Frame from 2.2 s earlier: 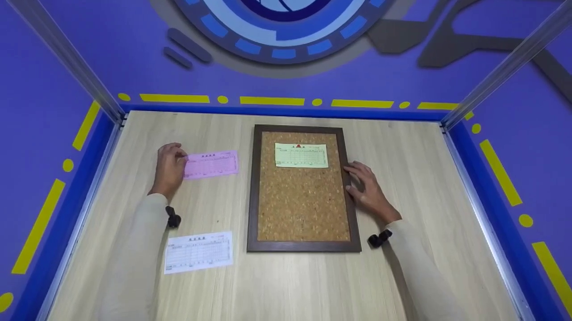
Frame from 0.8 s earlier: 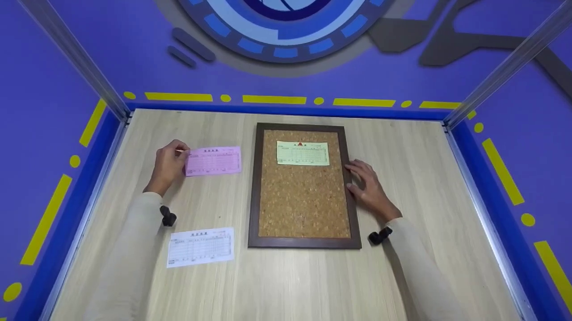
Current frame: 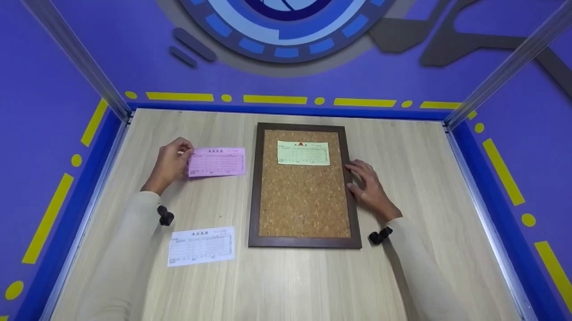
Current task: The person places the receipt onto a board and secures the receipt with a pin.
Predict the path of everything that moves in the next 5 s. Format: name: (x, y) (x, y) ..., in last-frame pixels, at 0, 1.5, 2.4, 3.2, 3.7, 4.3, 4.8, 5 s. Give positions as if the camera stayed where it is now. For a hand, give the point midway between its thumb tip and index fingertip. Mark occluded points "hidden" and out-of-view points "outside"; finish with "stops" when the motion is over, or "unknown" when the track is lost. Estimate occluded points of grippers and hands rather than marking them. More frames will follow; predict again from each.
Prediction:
pink receipt: (216, 161) (213, 155) (219, 156) (222, 155) (224, 155) (228, 155) (233, 156) (235, 156)
left hand: (196, 153) (191, 149) (197, 151) (200, 150) (201, 149) (205, 149) (210, 149) (212, 149)

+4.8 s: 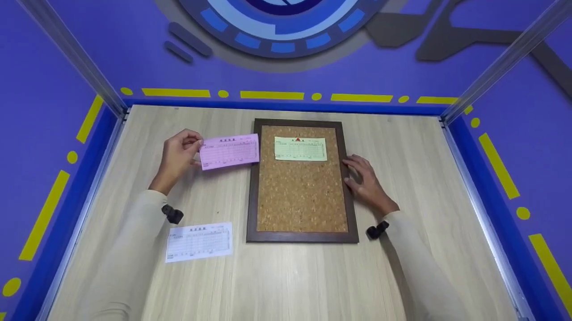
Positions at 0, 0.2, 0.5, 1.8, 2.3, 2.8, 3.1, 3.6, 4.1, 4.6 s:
pink receipt: (230, 152) (232, 152) (233, 151) (243, 152) (249, 153) (254, 155) (258, 157) (263, 157) (271, 160) (281, 162)
left hand: (207, 145) (209, 145) (210, 144) (220, 144) (226, 145) (231, 146) (234, 148) (239, 148) (247, 151) (256, 152)
right hand: (347, 173) (346, 171) (342, 169) (306, 169) (296, 169) (291, 169) (290, 168) (295, 173) (302, 178) (311, 179)

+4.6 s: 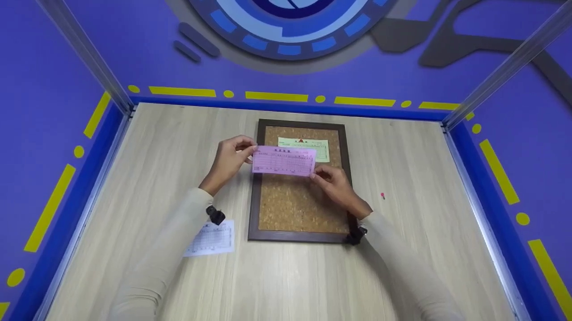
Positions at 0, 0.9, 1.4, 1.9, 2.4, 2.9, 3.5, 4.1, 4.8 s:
pink receipt: (284, 161) (297, 167) (302, 171) stops
left hand: (261, 151) (275, 157) (280, 160) (284, 163) stops
right hand: (313, 179) (324, 187) (329, 190) (332, 192) stops

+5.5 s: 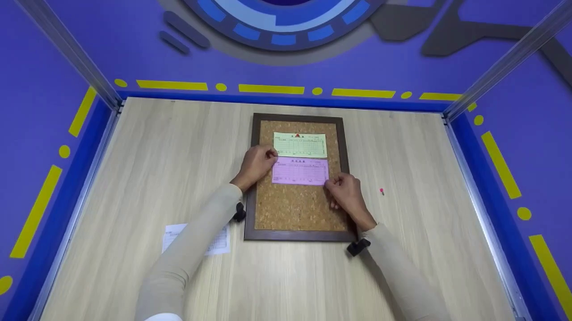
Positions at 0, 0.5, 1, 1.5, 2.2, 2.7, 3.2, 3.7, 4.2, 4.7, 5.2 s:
right hand: (332, 188) (336, 185) (343, 183) (343, 183) (349, 181) (358, 182) (365, 183) (371, 184) (378, 181) (387, 182) (390, 187)

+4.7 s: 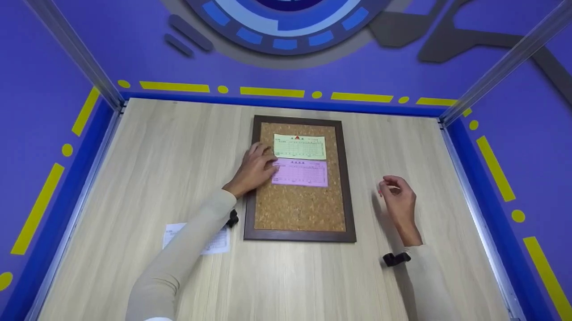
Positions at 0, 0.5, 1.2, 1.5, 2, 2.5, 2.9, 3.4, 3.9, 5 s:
small dark pushpin: (381, 196) (381, 196) (381, 196) (381, 196) (382, 195) (382, 195) (381, 195) (382, 194) (381, 194) (378, 182)
right hand: (385, 184) (387, 188) (384, 193) (384, 195) (384, 199) (384, 198) (383, 198) (383, 197) (383, 198) (382, 186)

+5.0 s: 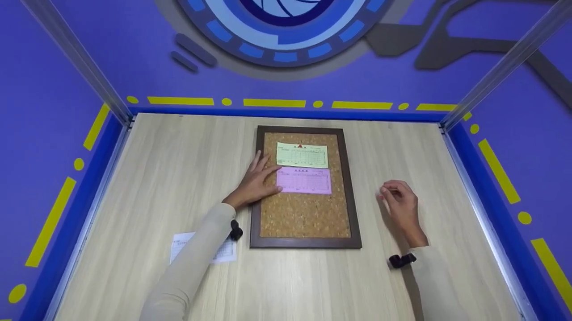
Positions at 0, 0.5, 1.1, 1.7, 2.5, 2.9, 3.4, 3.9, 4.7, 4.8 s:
small dark pushpin: (382, 187) (369, 181) (351, 175) (338, 172) (327, 170) (322, 169) (317, 169) (312, 168) (304, 169) (303, 169)
right hand: (385, 192) (371, 185) (354, 181) (342, 177) (330, 175) (324, 175) (320, 175) (315, 174) (308, 174) (307, 174)

